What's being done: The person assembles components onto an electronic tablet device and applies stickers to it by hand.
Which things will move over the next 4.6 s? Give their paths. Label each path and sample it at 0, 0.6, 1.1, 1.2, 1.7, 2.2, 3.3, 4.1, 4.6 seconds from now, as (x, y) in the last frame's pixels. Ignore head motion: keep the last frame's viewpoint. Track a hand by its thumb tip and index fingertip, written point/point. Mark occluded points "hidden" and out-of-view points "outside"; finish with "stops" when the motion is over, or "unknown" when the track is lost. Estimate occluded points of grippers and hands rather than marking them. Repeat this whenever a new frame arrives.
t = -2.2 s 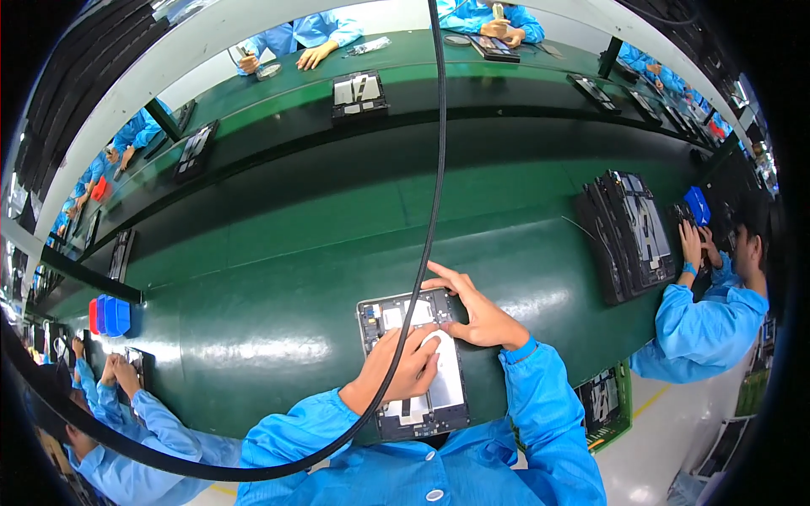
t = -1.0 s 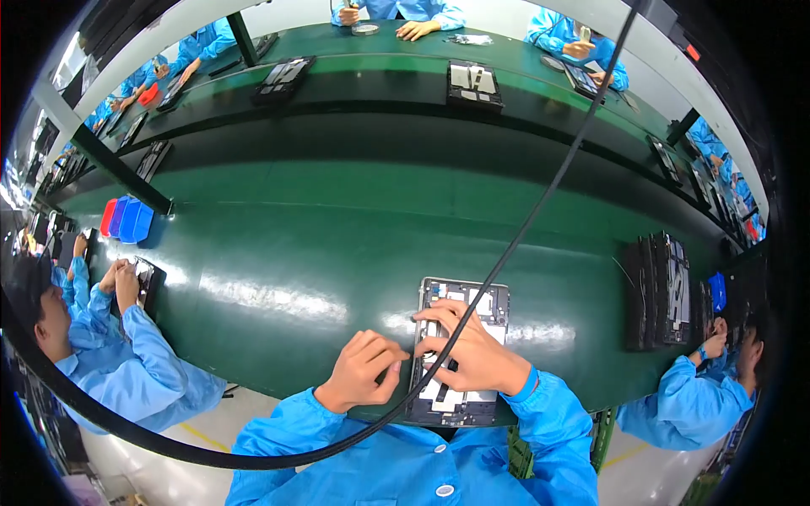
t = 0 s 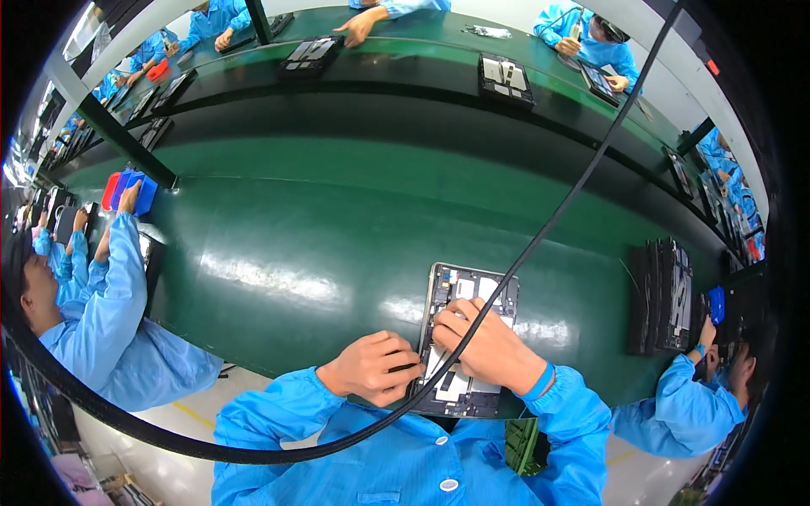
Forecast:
left hand: (402, 379)/(423, 367) (408, 379)/(419, 365) (405, 375)/(419, 360) (405, 376)/(419, 360) (407, 376)/(418, 361) (412, 375)/(419, 361) (403, 383)/(414, 367) (418, 355)/(424, 341) (415, 352)/(425, 339)
right hand: (450, 349)/(443, 338) (445, 337)/(431, 323) (441, 339)/(425, 335) (438, 343)/(427, 338) (432, 341)/(428, 343) (456, 331)/(453, 320) (482, 322)/(471, 315) (451, 321)/(458, 313) (453, 320)/(459, 312)

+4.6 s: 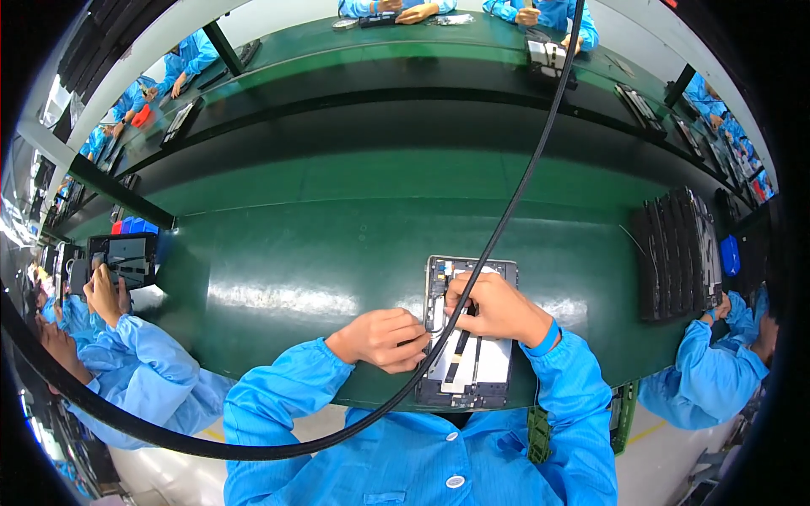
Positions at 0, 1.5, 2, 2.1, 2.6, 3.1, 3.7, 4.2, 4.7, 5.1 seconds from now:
open tablet with silver rim: (467, 333) (490, 342) (485, 345) (483, 346) (472, 344) (487, 345) (440, 175) (344, 135) stops
open tablet with dark rim: (701, 249) (701, 249) (701, 249) (701, 249) (701, 249) (701, 249) (701, 249) (660, 242) (454, 343) (450, 357)
left hand: (420, 350)/(428, 337) (417, 329)/(424, 320) (421, 311)/(430, 296) (419, 314)/(430, 297) (416, 311)/(429, 296) (411, 362)/(430, 344) (433, 231)/(444, 211) (418, 246)/(432, 224) (433, 292)/(446, 259) (411, 312)/(431, 277)
right hand: (452, 315)/(457, 306) (448, 290)/(436, 287) (442, 288)/(435, 281) (442, 290)/(437, 283) (445, 288)/(439, 276) (511, 287)/(515, 257) (681, 286)/(719, 253) (621, 314)/(695, 264) (443, 413)/(507, 332) (455, 309)/(450, 281)

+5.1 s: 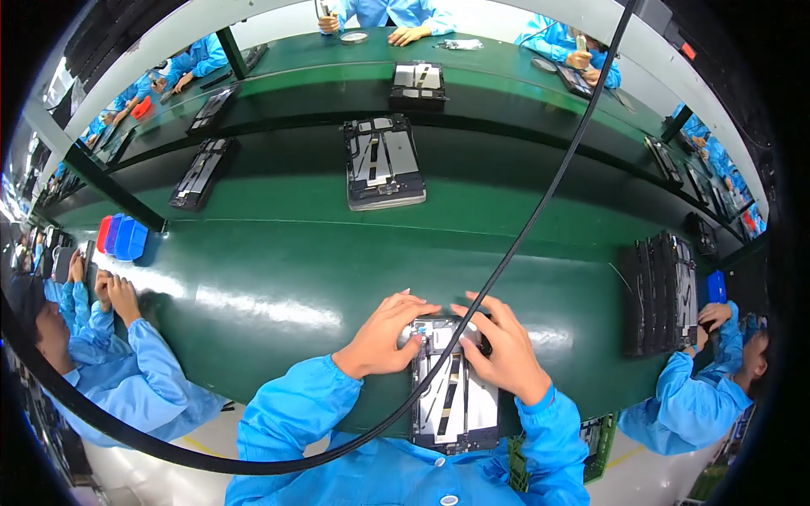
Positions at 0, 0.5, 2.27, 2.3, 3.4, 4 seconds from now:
open tablet with dark rim: (456, 383) (467, 382) (493, 373) (493, 374) (486, 376) (483, 375)
left hand: (417, 339)/(438, 305) (417, 362)/(446, 308) (441, 371)/(454, 356) (442, 371)/(454, 357) (478, 385)/(491, 371) (490, 395)/(502, 372)
right hand: (463, 337)/(461, 311) (470, 334)/(462, 325) (478, 357)/(489, 353) (478, 358)/(490, 354) (509, 348)/(519, 345) (509, 351)/(519, 347)

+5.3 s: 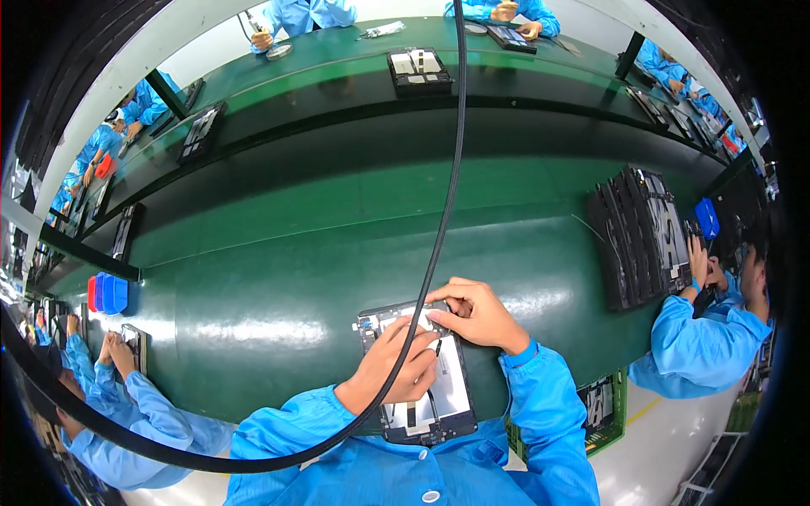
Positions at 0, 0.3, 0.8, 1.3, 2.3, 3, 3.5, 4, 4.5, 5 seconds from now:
left hand: (432, 364)/(429, 357) (430, 364)/(427, 359) (431, 364)/(428, 360) (366, 400)/(367, 392) (377, 423)/(385, 411) (382, 422)/(384, 410) (374, 402)/(380, 388) (375, 401)/(382, 387) (375, 394)/(377, 379) (370, 381)/(371, 369)
right hand: (433, 321)/(428, 302) (447, 336)/(432, 287) (449, 339)/(433, 296) (422, 370)/(413, 362) (420, 397)/(407, 390) (405, 381)/(388, 373) (404, 371)/(387, 368) (405, 370)/(388, 367) (388, 355)/(383, 353) (381, 342)/(377, 335)

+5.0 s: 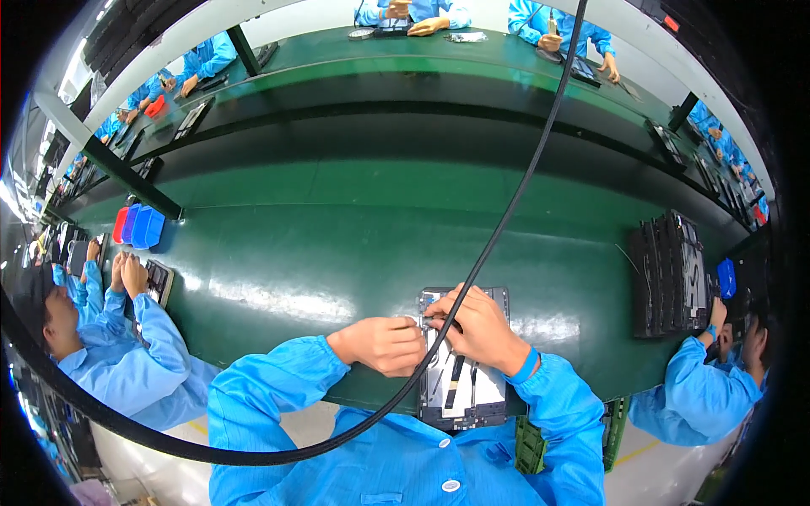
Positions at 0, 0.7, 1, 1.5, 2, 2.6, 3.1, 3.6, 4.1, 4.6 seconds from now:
open tablet with dark rim: (463, 358) (462, 356) (462, 355) (462, 354) (465, 359) (468, 360) (464, 362) (468, 240) (426, 153) (400, 152)
open tablet with dark rim: hidden hidden hidden hidden (707, 269) (707, 269) (707, 269) (707, 269) (694, 259) (713, 229)
left hand: (414, 360)/(419, 348) (410, 340)/(424, 331) (411, 343)/(425, 330) (414, 341)/(424, 328) (413, 339)/(424, 330) (412, 334)/(422, 325) (443, 428)/(476, 405) (448, 303)/(470, 276) (420, 215)/(428, 194) (422, 220)/(434, 201)
right hand: (436, 323)/(435, 315) (440, 321)/(433, 303) (442, 320)/(436, 299) (442, 317)/(440, 295) (438, 318)/(436, 300) (435, 313)/(432, 294) (504, 283)/(510, 264) (710, 264)/(723, 250) (681, 288)/(709, 258) (694, 277)/(731, 240)

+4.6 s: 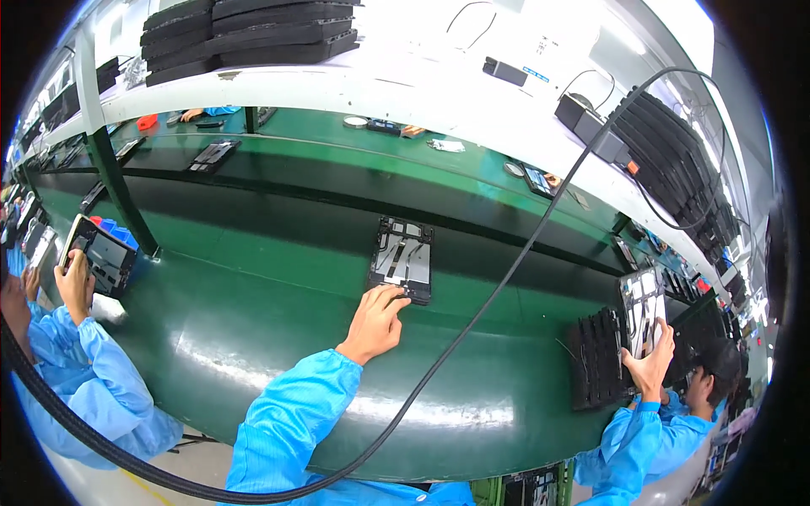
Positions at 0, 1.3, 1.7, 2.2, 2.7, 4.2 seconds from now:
open tablet with dark rim: (643, 316) (422, 419) stops
left hand: (393, 317)/(406, 301) (393, 371)/(406, 343) (383, 396)/(412, 357) (385, 403)/(415, 360) (386, 401)/(419, 363) (386, 399)/(414, 368)
right hand: (628, 355)/(662, 319) (448, 382)/(443, 366) (423, 386)/(417, 366) (421, 381)/(425, 375) (425, 394)/(432, 390) (424, 409)/(433, 405)

